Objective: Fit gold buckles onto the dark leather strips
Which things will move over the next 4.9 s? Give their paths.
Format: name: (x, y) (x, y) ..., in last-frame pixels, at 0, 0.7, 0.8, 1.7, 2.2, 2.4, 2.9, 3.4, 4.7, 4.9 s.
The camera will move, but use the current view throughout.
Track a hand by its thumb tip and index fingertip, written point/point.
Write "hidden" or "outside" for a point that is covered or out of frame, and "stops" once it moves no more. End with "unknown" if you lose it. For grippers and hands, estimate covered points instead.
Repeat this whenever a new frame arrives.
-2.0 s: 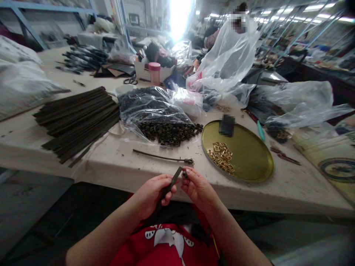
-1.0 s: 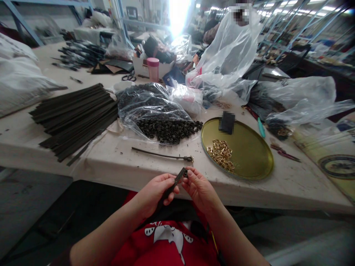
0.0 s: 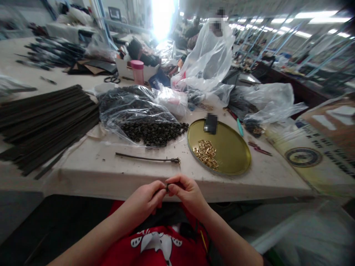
dark leather strip: (166, 188) (166, 176) (164, 175) (162, 182) (149, 176) (149, 175) (148, 176) (150, 177) (158, 189) (161, 190)
gold buckle: hidden hidden hidden (188, 155) (158, 176) (159, 176) (159, 176) (166, 175) (160, 190) (159, 194)
small dark keeper loop: (168, 188) (168, 175) (167, 174) hidden hidden hidden hidden hidden hidden hidden
left hand: (166, 192)/(163, 202) (164, 176)/(167, 176) (165, 174)/(165, 178) (165, 185)/(163, 190) (162, 174)/(158, 178) (162, 174)/(159, 178) (161, 175)/(157, 179) (153, 180)/(152, 187) (162, 191)/(157, 196) (163, 192)/(155, 200)
right hand: (171, 185)/(169, 183) (194, 148)/(194, 148) (195, 146)/(195, 147) (188, 153)/(189, 156) (162, 181)/(159, 182) (161, 179)/(163, 177) (158, 179)/(161, 175) (168, 175)/(168, 168) (164, 190)/(164, 192) (174, 192)/(164, 188)

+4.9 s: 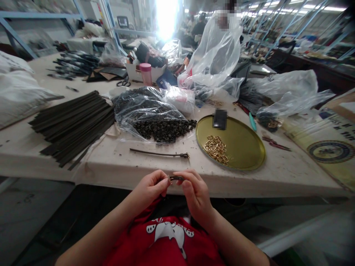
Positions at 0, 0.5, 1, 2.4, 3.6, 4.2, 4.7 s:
dark leather strip: (171, 178) (165, 198) (169, 192) (164, 188) (169, 164) (166, 165) (166, 158)
gold buckle: (169, 181) (168, 192) (171, 190) (177, 186) hidden hidden hidden
small dark keeper loop: hidden hidden hidden hidden (182, 132) (182, 139) (173, 157)
left hand: (173, 179)/(166, 187) (170, 189)/(167, 194) (171, 189)/(169, 195) (168, 190)/(171, 190) (170, 164)/(168, 168) (168, 165)/(164, 168) (167, 160)/(165, 164)
right hand: (183, 180)/(174, 176) (171, 197)/(169, 193) (171, 197)/(175, 196) (179, 183)/(176, 177) (181, 133)/(181, 135) (181, 138)/(184, 140) (175, 152)/(176, 157)

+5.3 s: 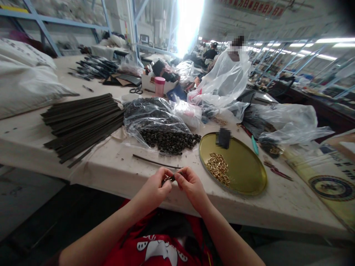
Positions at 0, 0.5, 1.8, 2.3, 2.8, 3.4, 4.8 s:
dark leather strip: (168, 179) (168, 180) (171, 198) (165, 207) (170, 204) (169, 204) (167, 174)
gold buckle: hidden (174, 180) (182, 196) (183, 201) (184, 206) (188, 200) (192, 181)
small dark keeper loop: (173, 178) (174, 182) (176, 203) (173, 205) (173, 204) (173, 203) hidden
left hand: (169, 181)/(172, 178) (171, 179)/(170, 173) (176, 202)/(176, 208) (172, 212)/(173, 219) (170, 209)/(170, 216) (172, 208)/(173, 207) (167, 176)/(165, 176)
right hand: (175, 174)/(177, 177) (177, 176)/(177, 182) (179, 202)/(176, 197) (179, 198)/(178, 202) (173, 206)/(175, 203) (176, 199)/(180, 201) (184, 176)/(183, 175)

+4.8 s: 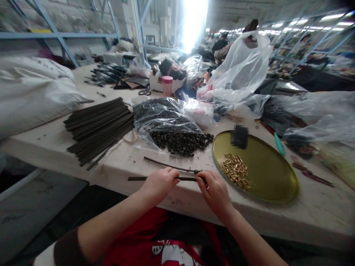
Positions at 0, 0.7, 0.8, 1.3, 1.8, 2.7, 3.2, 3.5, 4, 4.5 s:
dark leather strip: (179, 178) (175, 161) stops
dark leather strip: (100, 157) (130, 172) (135, 174) (166, 189) (163, 218) (164, 212) (161, 231) (156, 238) (176, 197) (187, 202)
small dark keeper loop: hidden hidden hidden hidden hidden (202, 149) (189, 178) hidden hidden hidden
left hand: (179, 180)/(177, 180) (117, 138)/(115, 139) (115, 139)/(114, 139) (160, 192)/(162, 195) (181, 197)/(186, 194) (181, 191)/(186, 188) (184, 200)/(185, 194) (184, 206)/(186, 199) (143, 203)/(139, 208) (182, 206)/(178, 208)
right hand: (197, 180)/(196, 179) (192, 166)/(194, 157) (193, 165)/(195, 157) (202, 171)/(195, 169) (197, 155)/(195, 153) (206, 151)/(200, 149) (189, 178)/(190, 181) (184, 189)/(187, 199) (224, 183)/(224, 192) (193, 199)/(191, 203)

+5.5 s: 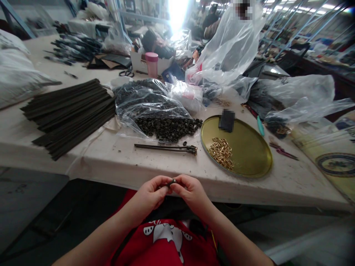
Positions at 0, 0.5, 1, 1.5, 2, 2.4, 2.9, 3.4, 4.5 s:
dark leather strip: (167, 185) (166, 191) (159, 165) (169, 163) (170, 173) (162, 177) (169, 176) (171, 168) (168, 163)
small dark keeper loop: (174, 181) (173, 187) (160, 164) hidden hidden hidden hidden hidden hidden
small dark keeper loop: (185, 143) (185, 143) (184, 141) (183, 143) (179, 164) (167, 170) (175, 171) hidden hidden
left hand: (173, 186)/(174, 184) (172, 197)/(174, 190) (160, 167)/(162, 172) (171, 163)/(172, 171) (169, 176)/(171, 183) (171, 179)/(173, 173) (170, 179)/(168, 164) (175, 172)/(174, 175) (172, 167)/(169, 177)
right hand: (171, 185)/(169, 188) (177, 185)/(175, 194) (186, 146)/(183, 145) (184, 142)/(180, 140) (181, 166)/(183, 167) (177, 173)/(179, 171) (179, 167)/(179, 169) (176, 168)/(177, 171) (186, 168)/(187, 165)

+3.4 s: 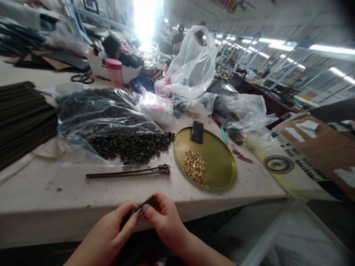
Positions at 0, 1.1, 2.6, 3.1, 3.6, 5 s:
dark leather strip: (136, 210) (123, 217) (116, 243) (129, 237) (130, 242) (124, 259)
gold buckle: hidden (150, 213) (134, 241) (142, 233) (134, 236) (127, 261)
left hand: (141, 215)/(141, 216) (129, 226)/(127, 237) (133, 241)/(138, 237) (123, 251)/(127, 258) (132, 247)/(134, 251) (132, 257)/(127, 265)
right hand: (141, 209)/(144, 212) (151, 218)/(153, 211) (138, 241)/(138, 230) (144, 230)/(140, 217) (137, 236)/(138, 223) (137, 264)/(132, 262)

